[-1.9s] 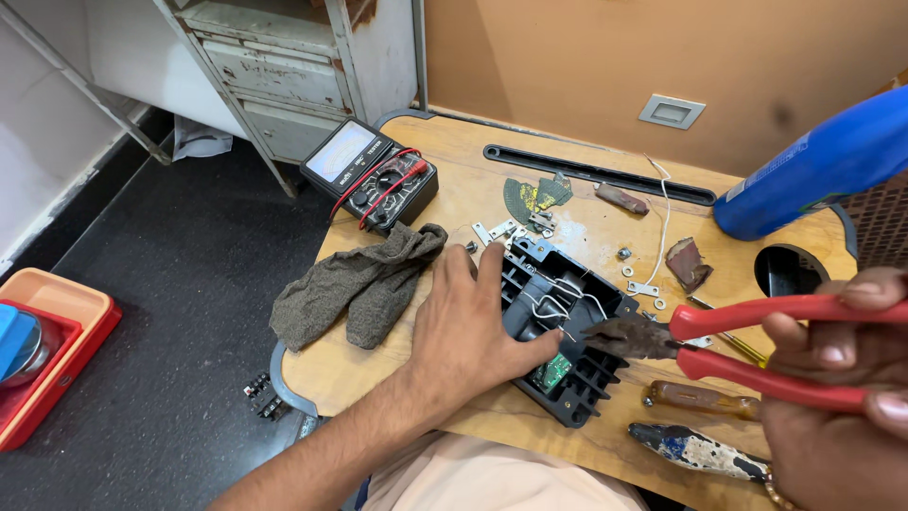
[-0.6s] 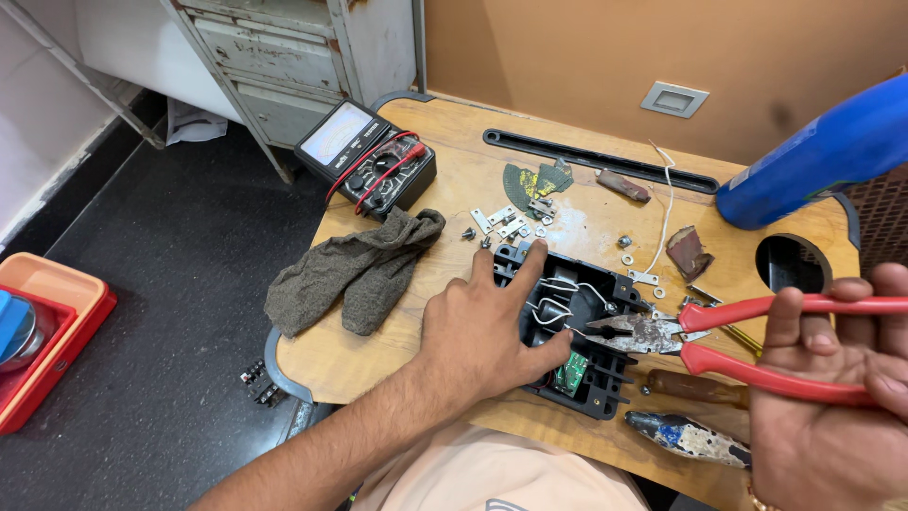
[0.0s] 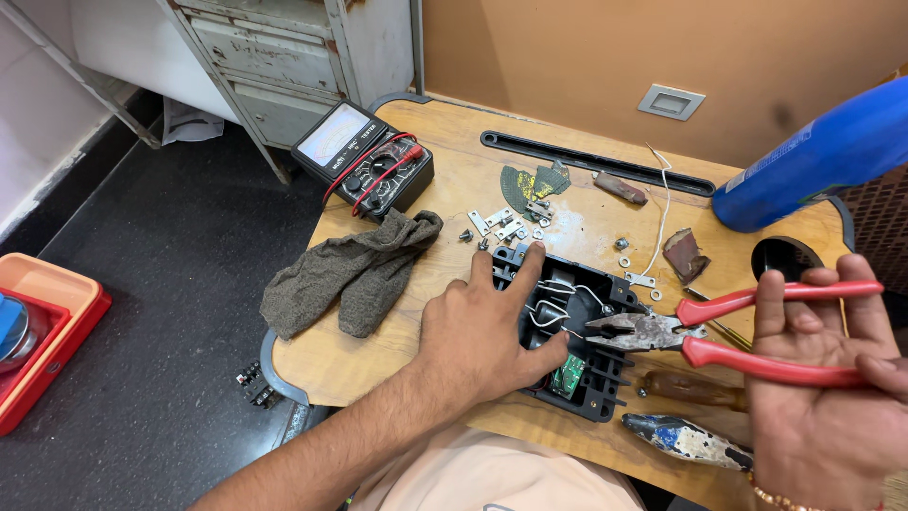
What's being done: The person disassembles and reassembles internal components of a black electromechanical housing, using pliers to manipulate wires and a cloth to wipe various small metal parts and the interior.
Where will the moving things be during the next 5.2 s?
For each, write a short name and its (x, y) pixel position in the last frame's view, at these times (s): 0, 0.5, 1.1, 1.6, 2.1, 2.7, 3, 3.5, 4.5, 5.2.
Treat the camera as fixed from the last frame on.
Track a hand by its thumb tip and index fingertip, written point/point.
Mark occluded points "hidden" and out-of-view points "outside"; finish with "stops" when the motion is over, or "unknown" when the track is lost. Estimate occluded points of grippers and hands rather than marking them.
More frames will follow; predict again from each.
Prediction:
red-handled pliers: (717, 335) (705, 342) (709, 338) (719, 340) (718, 341) (725, 338) (748, 343) (749, 339) (760, 336) (759, 349)
looped white wire: (548, 315) (548, 315) (557, 320) (569, 325) (575, 331) (574, 327) (576, 328) (572, 327) (588, 323) (594, 328)
left hand: (560, 348)/(535, 245) (561, 345)/(534, 243) (560, 340)/(570, 262) (558, 345)/(577, 278) (558, 349)/(563, 324) (558, 344)/(555, 323) (560, 350)/(560, 301) (557, 349)/(563, 290) (567, 347)/(568, 309) (569, 332)/(578, 314)
right hand: (870, 357)/(845, 280) (853, 376)/(844, 326) (849, 358)/(847, 345) (868, 360)/(865, 351) (869, 359)/(866, 354) (883, 357)/(877, 358) (893, 356)/(888, 359) (891, 347)/(887, 355) (891, 327)/(884, 338) (891, 337)/(888, 347)

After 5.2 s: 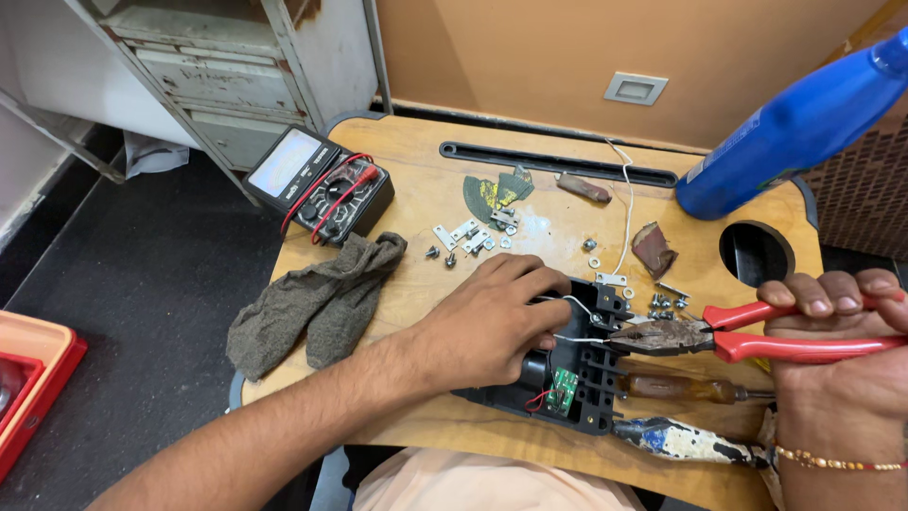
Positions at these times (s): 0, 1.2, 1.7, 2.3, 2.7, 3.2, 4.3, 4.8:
red-handled pliers: (745, 335) (747, 327) (754, 328) (764, 352) (798, 337) (771, 333) (682, 318) (671, 322)
looped white wire: (570, 338) hidden (611, 339) (602, 353) (603, 346) (590, 350) hidden (549, 350)
left hand: (546, 343)/(553, 325) (616, 431)/(611, 289) (616, 446)/(614, 300) (585, 360)/(580, 347) (582, 358)/(580, 347) (561, 361)/(560, 346) (554, 380)/(561, 333) (562, 395)/(563, 287)
right hand: (873, 314)/(872, 324) (882, 322)/(884, 332) (887, 303)/(889, 311) outside outside (898, 323)/outside (754, 314)/(711, 199) (728, 313)/(734, 261)

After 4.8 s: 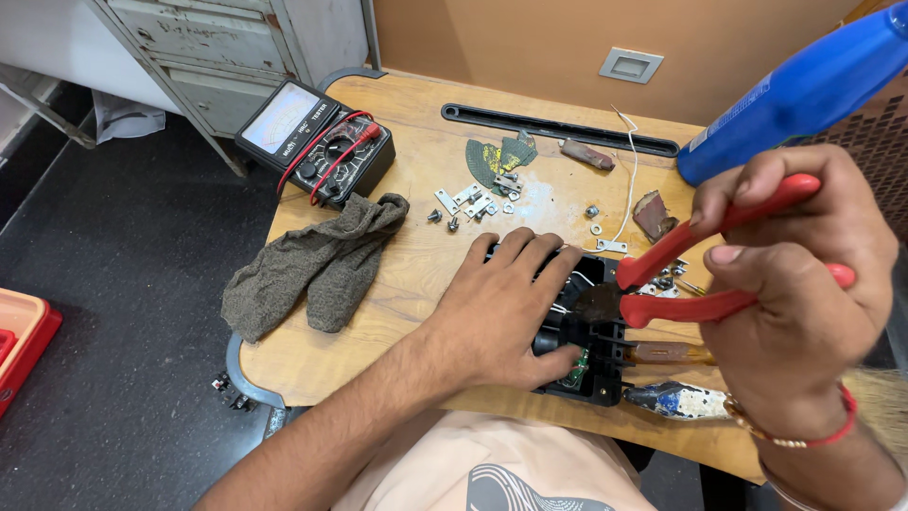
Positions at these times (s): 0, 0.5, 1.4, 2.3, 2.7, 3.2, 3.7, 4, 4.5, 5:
red-handled pliers: (684, 275) (667, 259) (679, 265) (696, 263) (688, 265) (688, 260) (702, 284) (700, 275) (830, 262) (851, 231)
left hand: (565, 358)/(567, 251) (556, 353)/(561, 245) (564, 355)/(564, 252) (541, 307)/(537, 294) (554, 318)/(541, 294) (550, 320)/(544, 295) (549, 317)/(541, 293) (548, 317)/(540, 293) (548, 324)/(534, 289) (567, 313)/(574, 255)
right hand: (742, 265)/(751, 211) (713, 224)/(738, 185) (753, 231)/(764, 190) (760, 245)/(764, 156) (759, 245)/(786, 199) (756, 230)/(787, 199) (792, 267)/(822, 230) (793, 271)/(819, 221) (864, 301)/(887, 247) (794, 287)/(785, 263)

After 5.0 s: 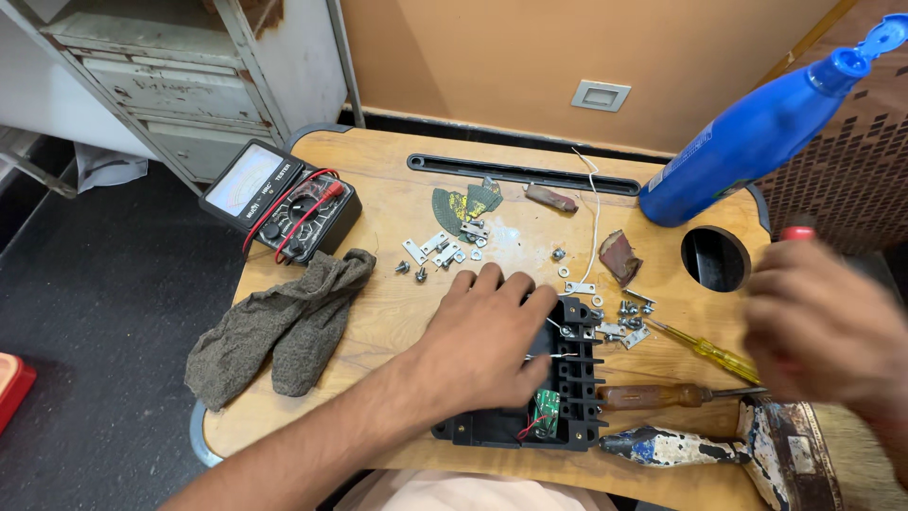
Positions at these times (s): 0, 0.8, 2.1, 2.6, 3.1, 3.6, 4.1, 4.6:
red-handled pliers: (794, 277) (724, 272) (707, 277) stops
small flat metal terminal plate: hidden hidden hidden hidden hidden hidden (464, 220) (302, 275)
looped white wire: (548, 356) (519, 359) stops
left hand: (534, 359)/(539, 300) (530, 354)/(546, 294) (482, 260)/(476, 248) (420, 326)/(419, 315) (405, 289)/(407, 246) (459, 241)/(454, 232) (443, 217)/(445, 213) (290, 284)/(299, 284)
right hand: (750, 328)/(738, 306) (756, 356)/(715, 339) (741, 383)/(724, 361) (629, 397)/(616, 376) (605, 388)/(596, 372) (606, 372)/(600, 357) (623, 363)/(618, 348) (380, 310)/(375, 267)

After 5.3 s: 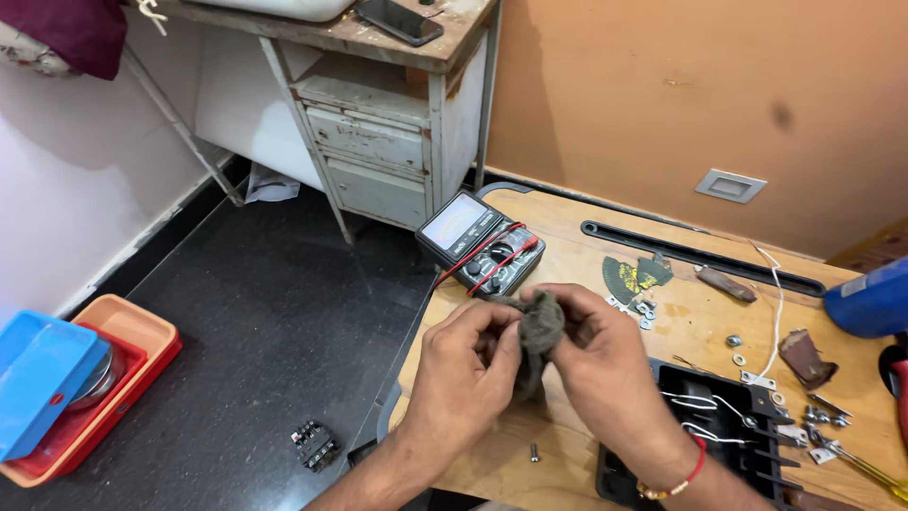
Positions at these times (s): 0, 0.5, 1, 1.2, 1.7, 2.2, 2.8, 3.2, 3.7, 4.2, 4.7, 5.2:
dark grey-brown cloth: (535, 334) (594, 344) (622, 350) (609, 390) (642, 381) (664, 385) (646, 383) (628, 395) (637, 384) (608, 384) (623, 353) (599, 354)
small flat metal terminal plate: (516, 324) (544, 321) (577, 319) (592, 318) (619, 316) (617, 312) (633, 306) (636, 306) (633, 312) (631, 317) (538, 298) (450, 279)
left hand: (519, 327)/(518, 317) (573, 369)/(557, 329) (598, 413)/(534, 386) (588, 343)/(569, 337) (608, 324)/(605, 311) (609, 307)/(599, 307) (618, 312)/(618, 305) (619, 317)/(612, 311) (621, 323)/(619, 308) (616, 314)/(614, 306) (597, 317)/(596, 320) (437, 271)/(442, 273)
right hand: (539, 326)/(532, 301) (595, 290)/(587, 280) (619, 320)/(600, 301) (603, 316)/(585, 298) (611, 324)/(622, 309) (616, 339)/(615, 312) (612, 337)/(601, 316) (606, 354)/(600, 319) (619, 342)/(617, 315) (611, 350)/(610, 340) (625, 335)/(608, 311) (624, 344)/(619, 308)

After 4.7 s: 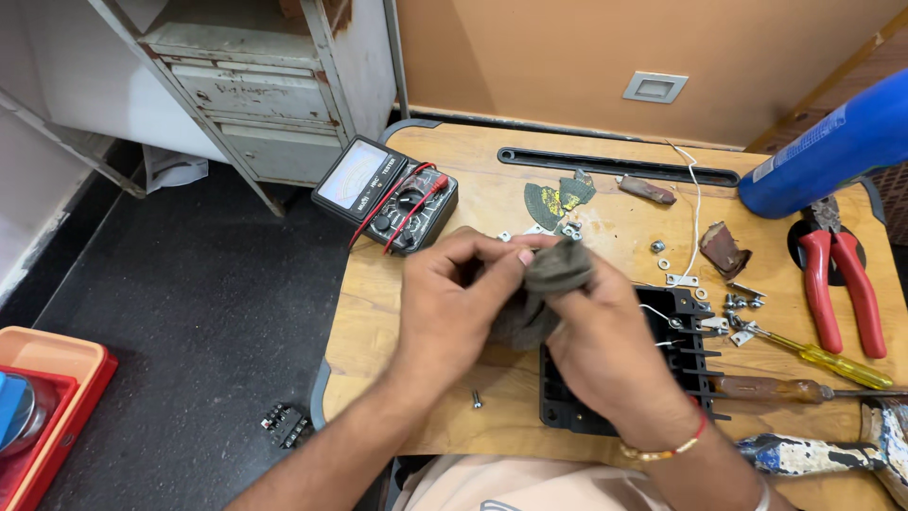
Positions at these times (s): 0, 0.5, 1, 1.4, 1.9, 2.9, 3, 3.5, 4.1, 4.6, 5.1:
black plastic housing: (624, 362) (624, 362) (624, 362) (624, 362) (592, 357) (608, 373) stops
dark grey-brown cloth: (539, 291) (527, 295) (439, 310) (431, 321) stops
small flat metal terminal plate: (450, 249) (352, 248) (344, 272) (492, 304) (698, 337) (693, 346) (693, 347) (690, 346) (677, 350) stops
looped white wire: hidden hidden hidden hidden (624, 326) (668, 329) (670, 330) (669, 333) stops
left hand: (519, 257)/(519, 260) (335, 241)/(343, 242) (320, 261)/(329, 262) (463, 299)/(476, 300) (619, 350)/(606, 335) (642, 349)/(636, 328) (644, 349)/(638, 326) (643, 357)/(634, 340) (644, 354)/(635, 342) (641, 359)/(632, 346) (656, 352)/(635, 342)
right hand: (551, 270)/(532, 248) (549, 279)/(537, 244) (416, 366)/(379, 293) (531, 334)/(516, 311) (726, 340)/(717, 340) (701, 338)/(709, 360) (703, 338)/(705, 356) (695, 339)/(707, 360) (706, 351)/(708, 368) (716, 360)/(704, 365) (721, 373)/(700, 361)

